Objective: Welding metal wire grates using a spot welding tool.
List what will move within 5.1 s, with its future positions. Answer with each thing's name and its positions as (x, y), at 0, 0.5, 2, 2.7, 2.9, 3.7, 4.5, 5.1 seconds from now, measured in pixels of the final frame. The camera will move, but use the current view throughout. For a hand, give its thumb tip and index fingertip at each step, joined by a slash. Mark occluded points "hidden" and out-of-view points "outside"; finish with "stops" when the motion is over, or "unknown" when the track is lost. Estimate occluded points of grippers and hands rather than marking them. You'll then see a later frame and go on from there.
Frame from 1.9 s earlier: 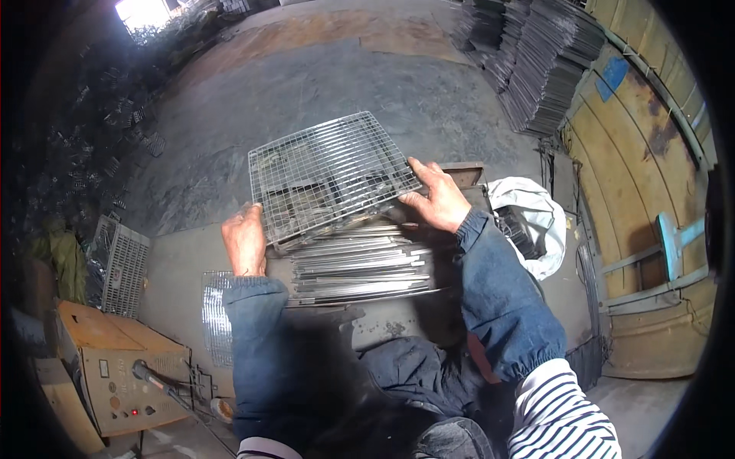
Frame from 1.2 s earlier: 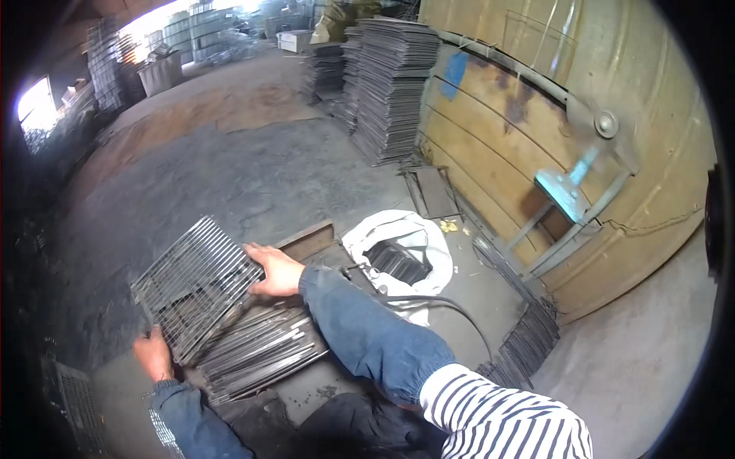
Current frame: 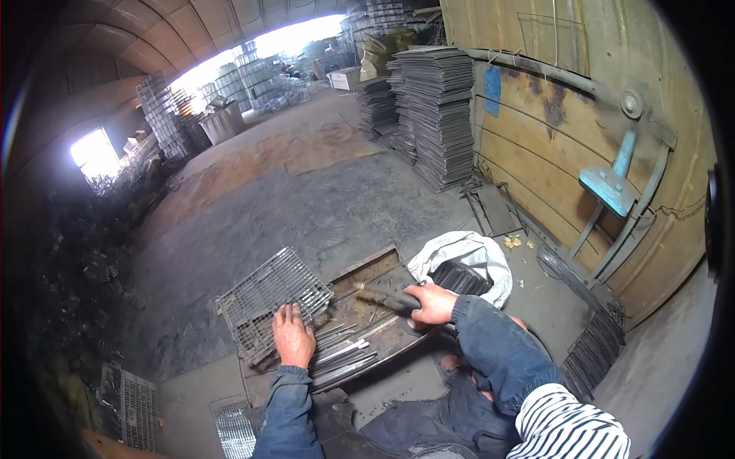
welding torch: (396, 297) (404, 260) (379, 313) (375, 318) (365, 325) (366, 329) (349, 340) (348, 344)
left hand: (307, 327)/(295, 306) (307, 320)/(299, 302) (301, 320)/(298, 301) (310, 320)/(298, 299) (298, 321)/(292, 302) (303, 324)/(297, 306) (283, 337)/(274, 320) (286, 340)/(278, 325)
right hand: (415, 315)/(405, 293) (419, 299)/(412, 264) (387, 327)/(389, 307) (388, 334)/(385, 313) (379, 342)/(376, 320) (371, 342)/(369, 327) (363, 355)/(357, 334) (357, 355)/(351, 336)

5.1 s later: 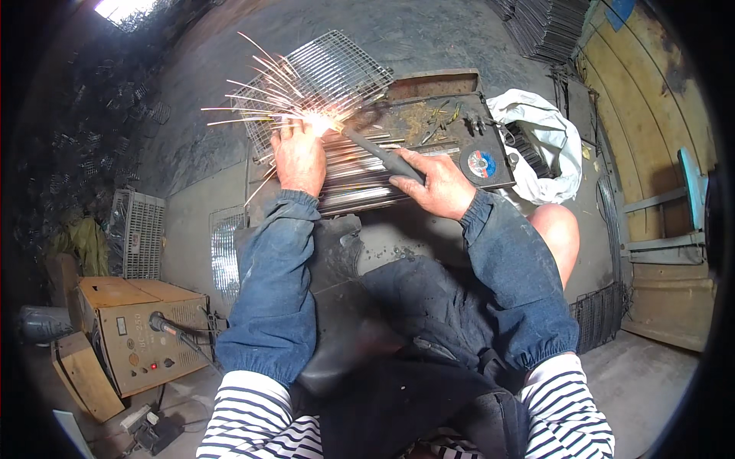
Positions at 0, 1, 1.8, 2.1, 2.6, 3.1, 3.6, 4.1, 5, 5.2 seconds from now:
wire mesh grate: (314, 90) (310, 90) (311, 89) (313, 89) (311, 89) (310, 87) (326, 78) stops
metal welding jig frame: (315, 104) (311, 103) (311, 103) (314, 103) (313, 103) (312, 101) (327, 91) (333, 94) (330, 96) (332, 89)
welding torch: (392, 160) (384, 170) (374, 175) (373, 174) (375, 175) (374, 168) (462, 114) (447, 138) (435, 140) (433, 135)
left hand: (309, 142)/(305, 121) (291, 158)/(287, 134) (297, 162)/(290, 136) (305, 157)/(294, 136) (299, 166)/(293, 135) (293, 156)/(288, 130) (379, 129)/(351, 100) (360, 112)/(365, 89) (365, 114)/(363, 93) (351, 110)/(344, 76)
right hand: (397, 180)/(396, 152) (398, 196)/(398, 164) (384, 196)/(383, 175) (385, 196)/(384, 173) (384, 196)/(384, 171) (389, 193)/(388, 163) (471, 155)/(477, 126) (456, 168)/(461, 141) (437, 161)/(442, 136) (440, 162)/(444, 137)

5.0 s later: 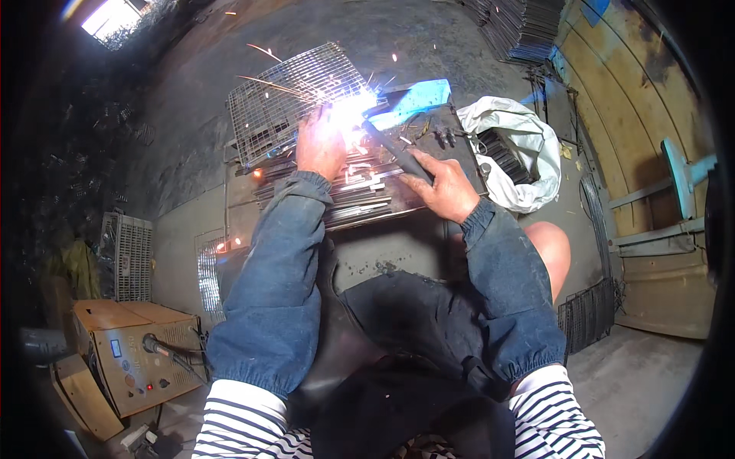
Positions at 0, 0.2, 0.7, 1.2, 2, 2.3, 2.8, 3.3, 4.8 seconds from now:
wire mesh grate: (299, 103) (298, 100) (300, 98) (299, 98) (295, 97) (295, 98) (298, 96) (295, 98) (284, 104)
welding torch: (404, 157) (401, 153) (383, 153) (381, 155) (374, 158) (367, 167) (368, 168) (394, 151) (404, 141)
left hand: (336, 134)/(334, 113) (321, 132)/(313, 99) (299, 141)/(295, 118) (300, 142)/(295, 126) (286, 159)/(282, 132) (285, 160)/(281, 135) (292, 166)/(290, 151) (334, 159)/(318, 128) (321, 150)/(315, 114)
right hand: (406, 179)/(411, 152) (409, 180)/(412, 153) (388, 176)/(394, 149) (383, 175)/(390, 151) (385, 184)/(388, 156) (376, 189)/(378, 163) (374, 188)/(373, 168) (403, 178)/(408, 154) (409, 161)/(416, 142)

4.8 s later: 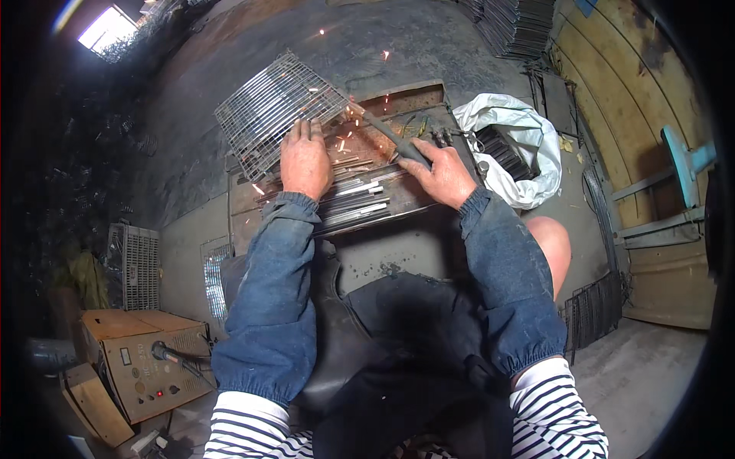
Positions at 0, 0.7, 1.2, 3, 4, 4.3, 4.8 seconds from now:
wire mesh grate: (280, 112) (290, 119) (278, 117) (472, 163) (517, 343) (551, 342) hidden
metal welding jig frame: (284, 127) (287, 132) (277, 134) (267, 151) (273, 123) (280, 129) (281, 125)
welding torch: (400, 143) (431, 159) (395, 144) (428, 148) stops
left hand: (319, 155)/(311, 121) (231, 118)/(220, 118) (226, 146)/(220, 153) (372, 242)/(387, 237) (249, 137)/(239, 127) (249, 163)/(228, 161) (235, 161)/(227, 151)
right hand: (405, 163)/(411, 143) (442, 178)/(442, 156) (402, 167)/(403, 140) (479, 145)/(512, 83) (539, 345)/(553, 332) (597, 261)/(608, 237) (346, 210)/(336, 204)

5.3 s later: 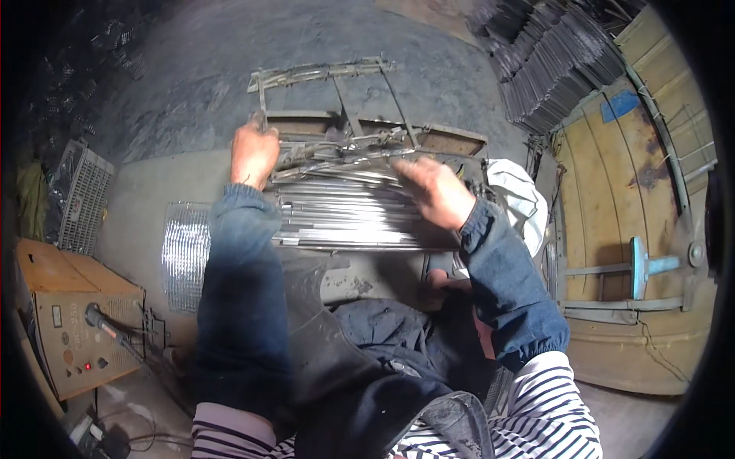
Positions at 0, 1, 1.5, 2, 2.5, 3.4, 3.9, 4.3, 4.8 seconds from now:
metal welding jig frame: (338, 115) (334, 115) (337, 113) (339, 109) (333, 112) (323, 113) (335, 114) (336, 112) (336, 106)
thin metal strip: (385, 172) (404, 106) (396, 97) stops
thin metal strip: hidden hidden hidden (351, 217) (390, 92) (368, 101) stops
left hand: (270, 132)/(260, 115) (272, 134)/(261, 116) (270, 131)/(261, 111) (275, 128)/(266, 108) (273, 132)/(262, 115) (262, 132)/(252, 114) (272, 140)/(261, 125) stops
right hand: (419, 195)/(396, 164) (406, 100)/(404, 93) (379, 225)/(373, 215) (397, 237)/(385, 223) (384, 93)/(387, 90) (351, 163)/(355, 156) (381, 226)/(376, 212) (380, 223)/(377, 209) (400, 213)/(388, 197)

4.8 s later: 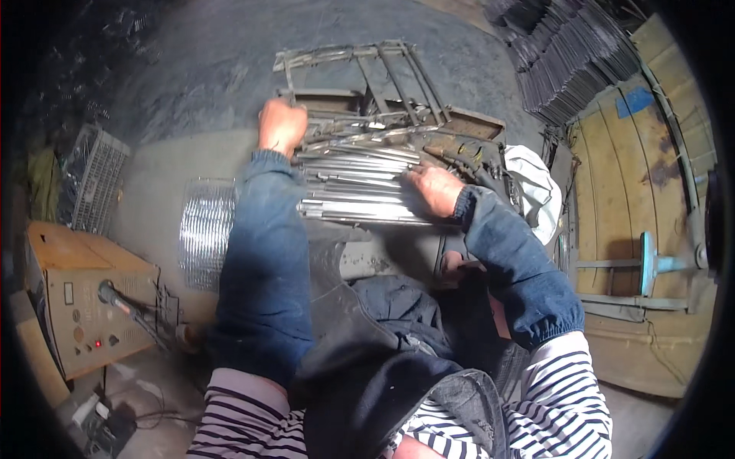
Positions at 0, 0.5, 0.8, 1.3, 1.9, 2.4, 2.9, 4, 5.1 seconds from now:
metal welding jig frame: (361, 90) (362, 95) (361, 92) (354, 96) (352, 96) (360, 95) (359, 96) (339, 101) (347, 99)
thin metal strip: hidden hidden (373, 177) (386, 89) (362, 90) stops
thin metal strip: hidden hidden hidden hidden hidden hidden (361, 185) (326, 83) (325, 97)
left hand: (301, 107)/(290, 110) (300, 114)/(292, 111) (302, 109)/(293, 110) (302, 114)/(294, 119) (300, 118)/(297, 117) (303, 108)/(294, 111) (299, 111)/(293, 113) (307, 117)/(299, 121) (226, 281)/(224, 288)
right hand: (421, 194)/(409, 179) (426, 203)/(417, 189) (424, 202)/(416, 191) (416, 131)/(406, 105) (365, 111)/(368, 104) (397, 201)/(393, 190) (409, 203)/(406, 190) (334, 85)/(335, 80) (434, 141)/(428, 128)

